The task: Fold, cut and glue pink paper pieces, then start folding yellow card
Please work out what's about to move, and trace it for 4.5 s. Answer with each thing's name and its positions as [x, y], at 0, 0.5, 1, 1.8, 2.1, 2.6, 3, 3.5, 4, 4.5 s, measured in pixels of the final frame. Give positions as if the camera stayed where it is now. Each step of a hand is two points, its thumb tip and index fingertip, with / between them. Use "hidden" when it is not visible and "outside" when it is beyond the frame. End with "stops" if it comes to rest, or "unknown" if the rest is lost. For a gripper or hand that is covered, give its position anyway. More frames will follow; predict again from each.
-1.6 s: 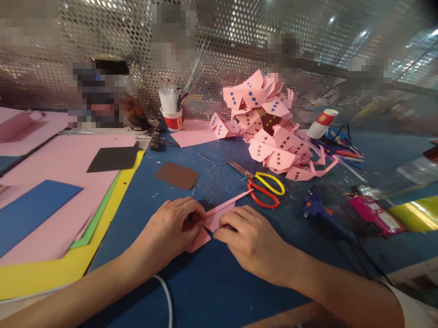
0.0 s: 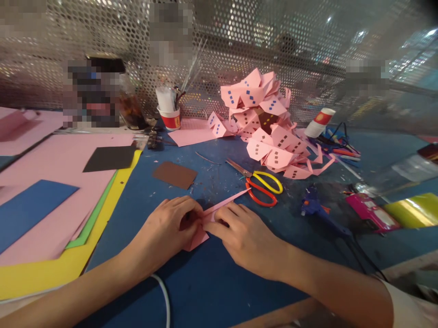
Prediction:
left hand: [195, 219]/[200, 220] [194, 220]/[201, 220] [195, 219]/[201, 219] [195, 219]/[201, 219] [195, 219]/[201, 220] [195, 219]/[201, 219] [195, 218]/[200, 219] [194, 219]/[201, 219] [202, 223]/[202, 222] [208, 242]/[206, 228]
right hand: [221, 231]/[206, 229] [226, 233]/[216, 238] [227, 234]/[219, 239] [226, 231]/[213, 233] [227, 232]/[218, 236] [228, 231]/[213, 233] [227, 232]/[213, 234] [228, 232]/[218, 238] [229, 219]/[212, 209] [228, 218]/[221, 214]

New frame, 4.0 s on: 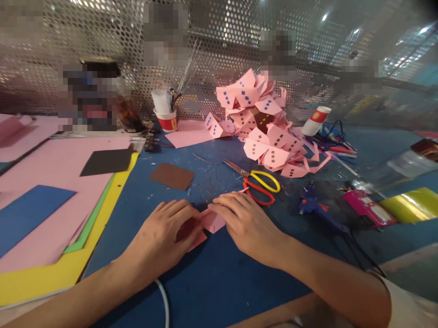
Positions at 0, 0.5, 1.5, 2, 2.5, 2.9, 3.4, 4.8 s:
left hand: [200, 224]/[200, 223] [207, 243]/[204, 228] [194, 230]/[198, 228] [193, 227]/[197, 226] [189, 223]/[190, 228] [188, 223]/[188, 230] stops
right hand: [227, 219]/[209, 209] [226, 218]/[219, 214] [229, 217]/[223, 217] [225, 219]/[220, 219] [211, 219]/[209, 220] [202, 217]/[202, 217] [202, 220]/[202, 219] [205, 218]/[205, 219]

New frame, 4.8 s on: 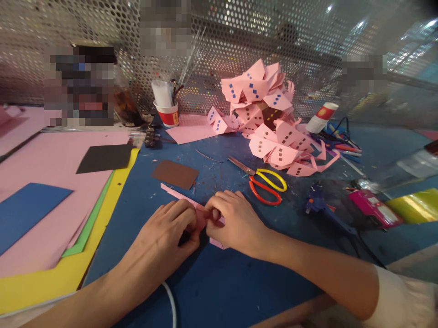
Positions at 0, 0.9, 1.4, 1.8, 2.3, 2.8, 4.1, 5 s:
left hand: [193, 225]/[193, 235] [191, 232]/[201, 236] [185, 237]/[200, 238] [182, 238]/[201, 236] [181, 237]/[200, 238] [179, 237]/[202, 235] [178, 238]/[196, 239] [188, 230]/[196, 210]
right hand: [212, 219]/[212, 219] [212, 220]/[209, 219] [209, 217]/[210, 219] [209, 214]/[210, 219] [207, 220]/[209, 219] [209, 224]/[208, 219] [221, 208]/[220, 211] [215, 219]/[220, 220]

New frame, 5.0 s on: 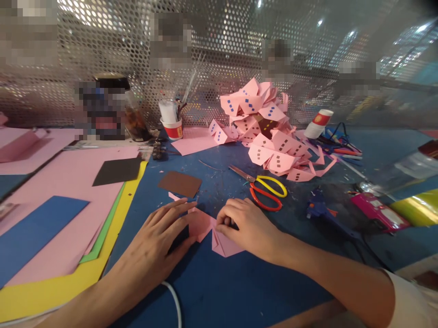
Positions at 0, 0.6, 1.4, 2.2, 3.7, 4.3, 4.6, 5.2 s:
folded pink paper piece: [211, 224] [213, 228] [209, 227] [216, 205] [215, 230] [214, 231] [212, 229] [210, 227]
left hand: [193, 237]/[201, 217] [193, 237]/[199, 221] [185, 224]/[188, 228] [195, 219]/[190, 229] [227, 198]/[222, 207] [228, 199]/[223, 207] [226, 199]/[222, 207] [223, 198]/[223, 205]
right hand: [218, 225]/[223, 226] [215, 228]/[220, 226] [219, 220]/[225, 221] [234, 188]/[231, 191] [226, 199]/[229, 200] [226, 199]/[227, 200] [228, 200]/[225, 201] [229, 204]/[222, 200]

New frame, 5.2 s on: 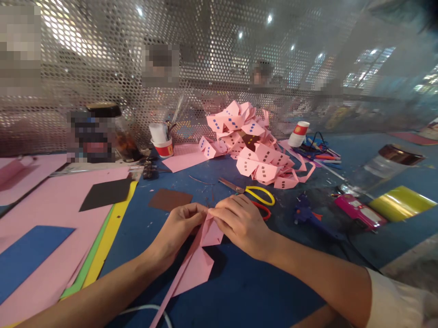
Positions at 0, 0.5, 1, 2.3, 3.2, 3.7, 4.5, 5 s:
folded pink paper piece: [200, 243] [205, 242] [207, 242] [211, 239] [212, 235] [213, 232] stops
left hand: [212, 212]/[212, 219] [215, 212]/[215, 215] [218, 214]/[213, 209] [220, 220]/[215, 230] [222, 222]/[218, 230] stops
right hand: [218, 217]/[211, 214] [220, 212]/[211, 211] [218, 210]/[220, 217] [219, 207]/[225, 218] [223, 201]/[236, 214] [225, 197]/[239, 211] [220, 205]/[236, 213] [227, 194]/[241, 211]

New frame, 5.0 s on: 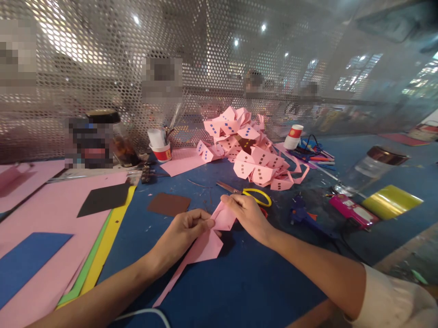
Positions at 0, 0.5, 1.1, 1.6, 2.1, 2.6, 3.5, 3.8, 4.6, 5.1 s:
folded pink paper piece: [210, 231] [211, 230] [212, 228] [215, 226] [198, 200] [201, 203] stops
left hand: [218, 221]/[217, 230] [217, 221]/[216, 230] [216, 221]/[213, 231] [218, 222]/[214, 232] [200, 198]/[200, 207] [204, 205]/[203, 211] [204, 206]/[203, 211] [205, 206]/[203, 211] [207, 206]/[205, 213] [207, 209]/[208, 213]
right hand: [224, 196]/[238, 212] [222, 199]/[237, 213] [223, 199]/[236, 211] [225, 196]/[239, 210] [223, 208]/[218, 204] [205, 236]/[201, 233] [205, 234]/[204, 231] [206, 231]/[206, 229] [207, 223]/[213, 222] [209, 222]/[214, 222]

